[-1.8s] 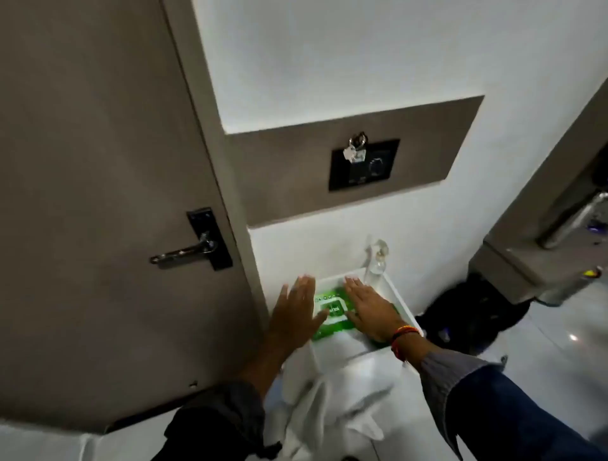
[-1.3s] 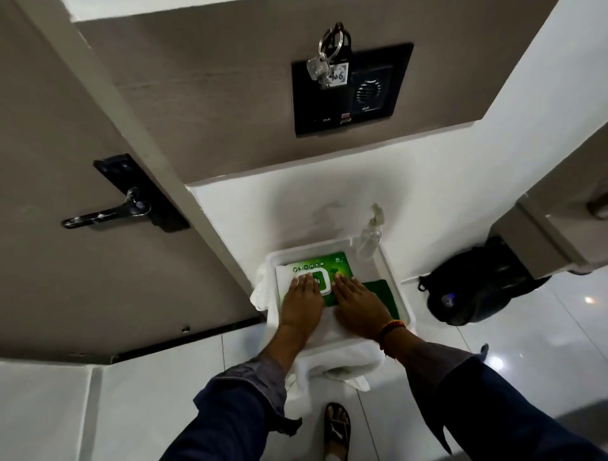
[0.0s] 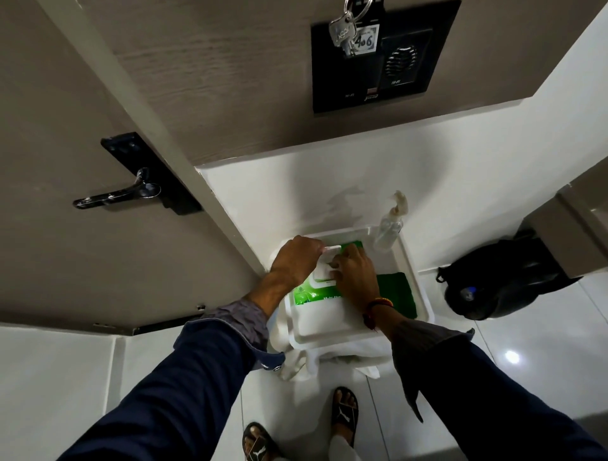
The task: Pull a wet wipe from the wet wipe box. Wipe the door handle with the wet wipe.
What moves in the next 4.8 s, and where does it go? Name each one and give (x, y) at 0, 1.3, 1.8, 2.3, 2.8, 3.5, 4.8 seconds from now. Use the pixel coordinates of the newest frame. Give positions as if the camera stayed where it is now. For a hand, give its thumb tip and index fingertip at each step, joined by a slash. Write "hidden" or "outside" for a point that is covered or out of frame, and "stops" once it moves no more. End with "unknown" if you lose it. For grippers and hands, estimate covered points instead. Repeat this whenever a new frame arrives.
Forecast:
white wet wipe: (331, 267) (178, 221) (27, 231) (59, 191) (50, 215) (111, 229) (120, 181)
left hand: (320, 246)/(319, 253) (157, 221)/(167, 225) outside (8, 202)/(31, 199) (37, 195)/(43, 198) (60, 214)/(65, 223) (168, 217)/(145, 179)
right hand: (337, 275)/(337, 268) (194, 230)/(195, 227) (37, 211)/(28, 220) (84, 186)/(96, 182) (50, 196)/(52, 197) (135, 196)/(134, 202) (184, 161)/(137, 99)

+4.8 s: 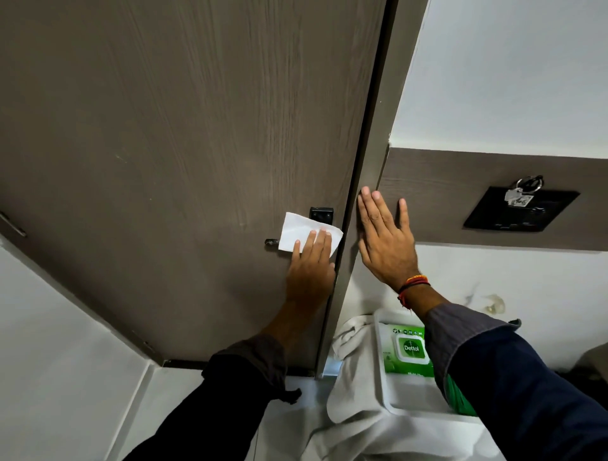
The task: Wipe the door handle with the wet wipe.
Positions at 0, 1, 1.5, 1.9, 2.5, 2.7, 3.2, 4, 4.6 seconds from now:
white wet wipe: (309, 235) (299, 244) (310, 250) (290, 247) (278, 248) (277, 244) (297, 246) (303, 237) (309, 244)
left hand: (332, 267)/(326, 238) (337, 267)/(313, 239) (348, 261)/(319, 245) (332, 247)/(292, 243) (318, 239)/(276, 241) (318, 241)/(277, 238) (330, 267)/(315, 238) (295, 268)/(316, 244) (301, 262)/(321, 233)
right hand: (363, 234)/(365, 195) (359, 227)/(362, 196) (361, 229)/(362, 198) (362, 229)/(362, 199) (361, 229)/(361, 200) (362, 230)/(360, 200) (360, 230)/(359, 201) (362, 232)/(361, 200) (330, 262)/(318, 267)

